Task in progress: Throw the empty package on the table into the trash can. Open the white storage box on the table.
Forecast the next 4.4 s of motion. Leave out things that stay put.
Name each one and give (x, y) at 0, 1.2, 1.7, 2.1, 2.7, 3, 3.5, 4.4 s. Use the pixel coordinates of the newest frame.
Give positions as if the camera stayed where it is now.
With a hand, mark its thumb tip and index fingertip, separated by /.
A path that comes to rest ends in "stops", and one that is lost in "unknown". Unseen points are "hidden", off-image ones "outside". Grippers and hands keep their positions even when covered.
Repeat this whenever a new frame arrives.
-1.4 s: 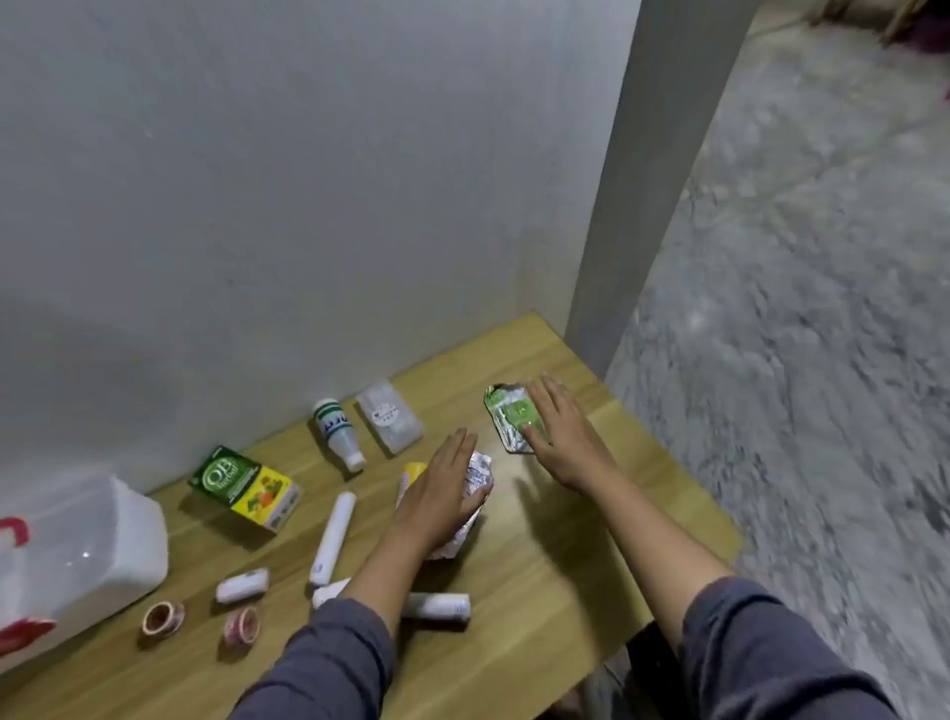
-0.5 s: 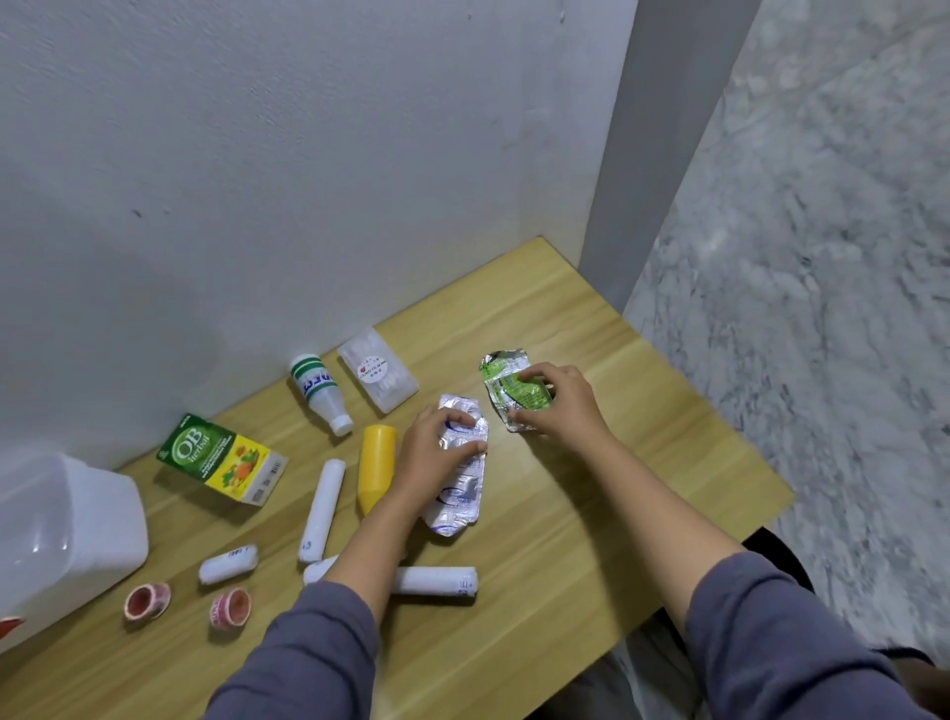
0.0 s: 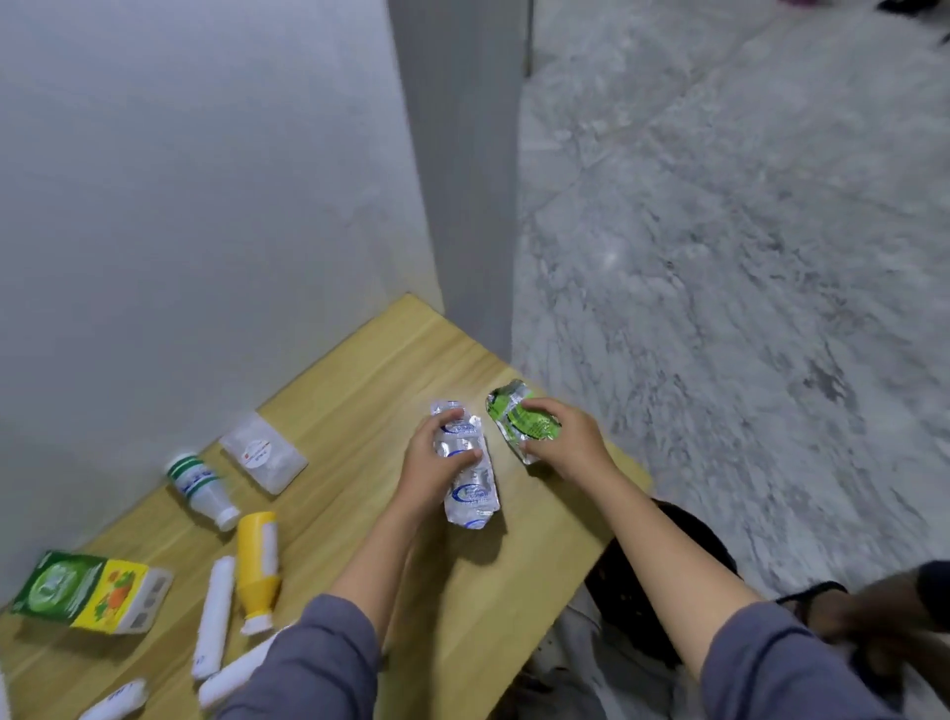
silver foil packet: (468, 466) (689, 548) (722, 591) hidden hidden hidden hidden hidden
left hand: (485, 455)/(470, 415) (692, 551)/(690, 517) (774, 520)/(766, 476) (598, 439)/(586, 370) outside outside outside outside
right hand: (525, 447)/(521, 407) (724, 574)/(732, 563) (810, 547)/(816, 530) (685, 445)/(686, 406) outside outside outside outside

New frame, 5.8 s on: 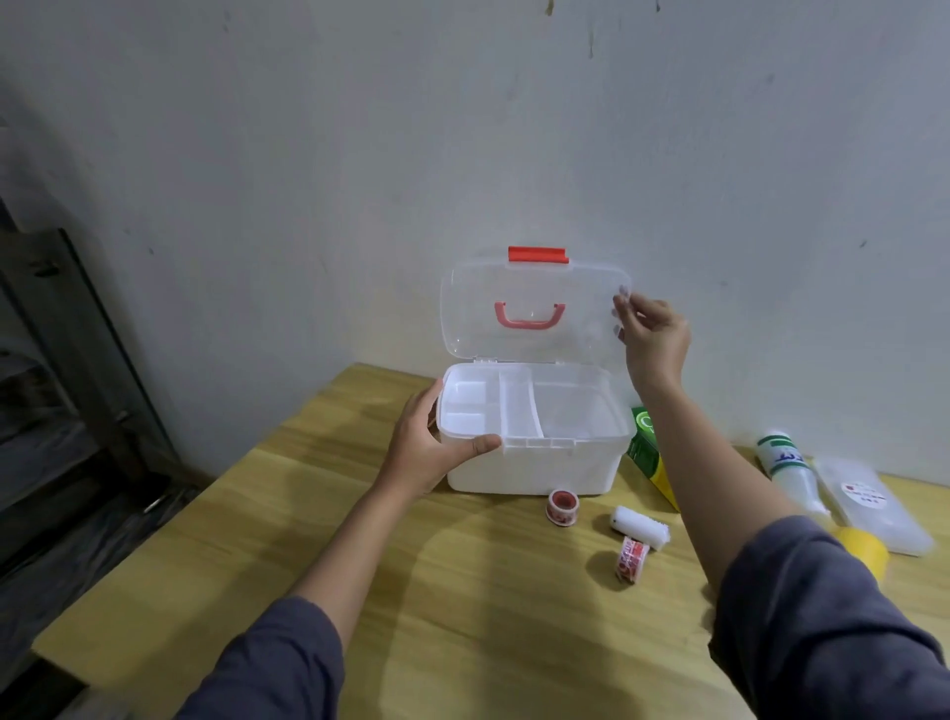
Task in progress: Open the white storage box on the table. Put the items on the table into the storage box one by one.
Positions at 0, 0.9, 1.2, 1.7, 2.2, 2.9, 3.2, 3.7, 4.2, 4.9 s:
white storage box with clear lid and red handle: (534, 420) (540, 444) stops
green and yellow medicine carton: (650, 453) (650, 453) (650, 453) (677, 379) (600, 415) (561, 431) (558, 434) stops
left hand: (508, 442)/(464, 378) (506, 468)/(450, 389) (504, 463)/(445, 387) (514, 463)/(447, 387) (508, 465)/(448, 388) (508, 462)/(460, 388) (507, 461)/(472, 395) (504, 464)/(473, 397) (510, 453)/(449, 394) (511, 458)/(447, 390)
right hand: (614, 295)/(614, 294) (636, 327)/(639, 320) (648, 448)/(690, 417) (667, 409)/(715, 366) (620, 428)/(607, 374) (563, 454)/(549, 401) (557, 450)/(542, 402) (562, 445)/(549, 421) (645, 419)/(644, 397) (858, 515)/(909, 510)

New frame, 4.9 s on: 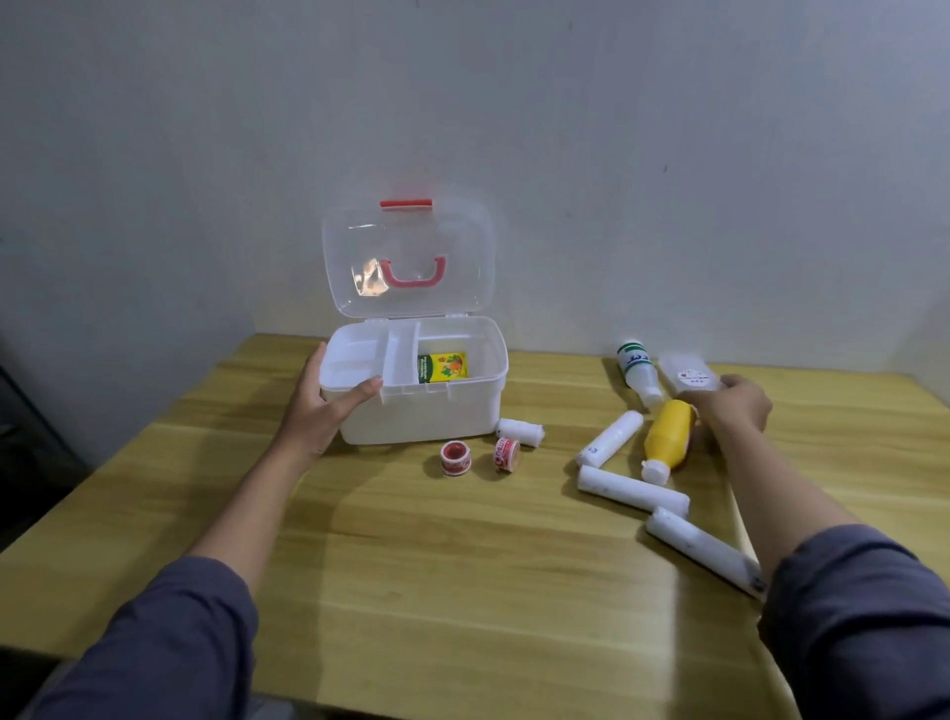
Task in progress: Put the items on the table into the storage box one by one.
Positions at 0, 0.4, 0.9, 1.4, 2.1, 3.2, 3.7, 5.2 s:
flat translucent plastic case: (692, 377) (599, 304) (448, 355) (438, 361) (439, 362) (439, 362) (439, 362) hidden
yellow bottle with white cap: (668, 438) (668, 438) (668, 438) (668, 438) (668, 438) (665, 436) (677, 424) (429, 368)
left hand: (385, 381)/(333, 337) (383, 381)/(331, 339) (379, 379)/(330, 339) (378, 381)/(328, 342) (380, 378)/(325, 348) (379, 375)/(322, 351) (378, 377)/(325, 351) (407, 394)/(360, 332)
right hand: (682, 393)/(720, 384) (593, 326)/(624, 298) (459, 375)/(460, 330) (436, 382)/(432, 343) (536, 359)/(541, 340) (655, 462)/(638, 451) (687, 435)/(685, 432) (418, 359)/(424, 346)

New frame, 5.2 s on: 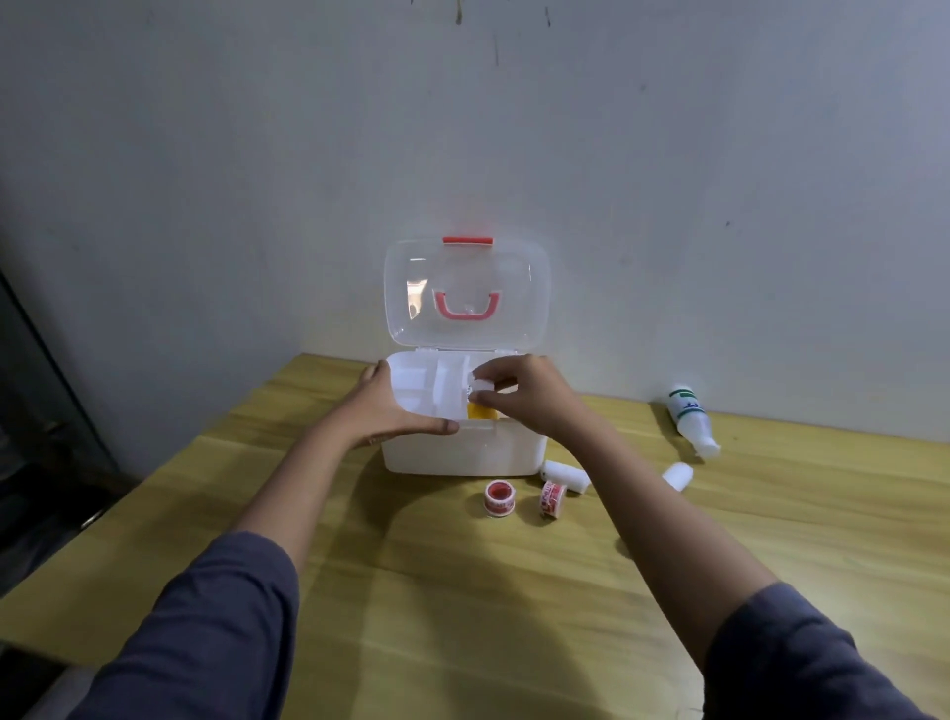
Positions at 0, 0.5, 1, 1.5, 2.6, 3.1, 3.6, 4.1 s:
white bottle with green label: (690, 420) (689, 409) (701, 414) (557, 359) (518, 396) stops
long white bandage roll: (679, 557) (679, 557) (679, 557) (679, 557) (679, 557) (679, 557) (638, 551) (593, 468)
long white bandage roll: (742, 614) (742, 614) (742, 614) (742, 614) (742, 614) (742, 614) (654, 565) (613, 484)
left hand: (458, 429)/(409, 361) (454, 422)/(414, 363) (455, 420)/(419, 361) (458, 419)/(416, 362) (460, 422)/(420, 370) (458, 417)/(383, 379) stops
right hand: (472, 395)/(476, 382) (679, 408)/(703, 397) (701, 419)/(709, 425) (563, 372)/(566, 350) (526, 393)/(530, 375) (669, 537)/(680, 486) (632, 573)/(641, 513) (581, 466)/(587, 495)

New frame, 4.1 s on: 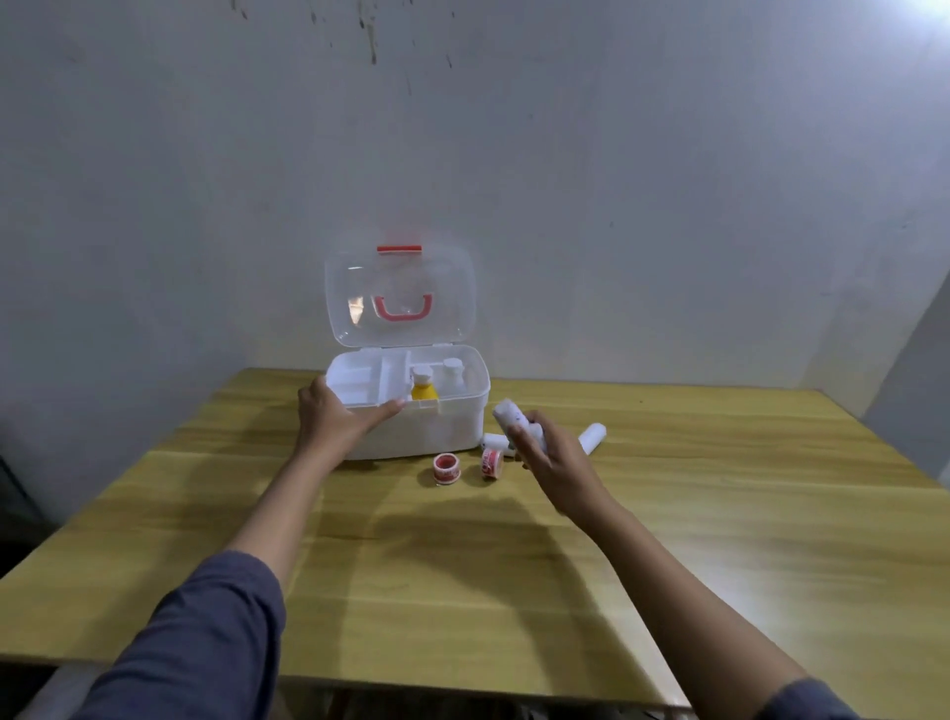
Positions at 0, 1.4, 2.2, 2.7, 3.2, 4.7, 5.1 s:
long white bandage roll: (517, 423) (472, 347) (474, 378) stops
long white bandage roll: (536, 438) (476, 341) (474, 368) stops
medium white bandage roll: (591, 438) (591, 438) (591, 438) (552, 426) (511, 432) (371, 364) (380, 368)
short white bandage roll: (497, 442) (497, 442) (497, 442) (497, 442) (500, 440) (353, 400) (353, 400)
left hand: (404, 403)/(330, 377) (395, 405)/(336, 367) (397, 405)/(334, 370) (396, 402)/(327, 367) (397, 403)/(332, 371) (386, 413)/(361, 373) (389, 414)/(358, 370)
right hand: (506, 422)/(514, 445) (461, 339)/(463, 328) (503, 362)/(501, 348) (516, 430)/(564, 406) (496, 446)/(517, 446) (372, 375)/(376, 350) (380, 373)/(378, 354)

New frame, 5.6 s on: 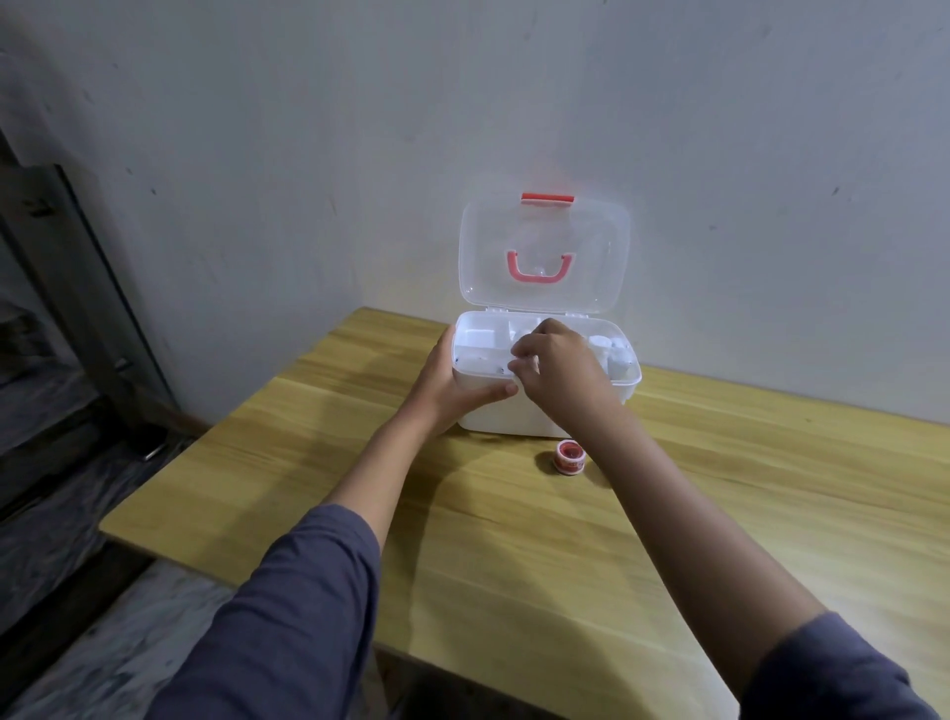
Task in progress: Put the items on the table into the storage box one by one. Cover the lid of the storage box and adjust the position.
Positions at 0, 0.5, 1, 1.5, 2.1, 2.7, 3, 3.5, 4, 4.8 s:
red and white tape roll: (570, 457) (570, 457) (570, 457) (545, 456) (485, 315) (472, 334) stops
red and white tape roll: (607, 460) (607, 460) (607, 460) hidden hidden (496, 325) (496, 333) stops
left hand: (519, 387)/(483, 330) (522, 385)/(482, 328) (525, 376)/(478, 325) (524, 376)/(476, 326) (520, 376)/(480, 327) (514, 384)/(481, 339) (520, 374)/(487, 336) (519, 375)/(482, 333) (519, 376)/(481, 328) (513, 380)/(464, 324)
right hand: (521, 357)/(520, 358) (549, 357)/(537, 358) (566, 455)/(580, 444) (526, 458)/(530, 446) (467, 320)/(471, 313) (493, 332)/(491, 314) (489, 344)/(487, 320) (497, 334)/(502, 335) (498, 299)/(500, 302) (615, 206)/(612, 207)

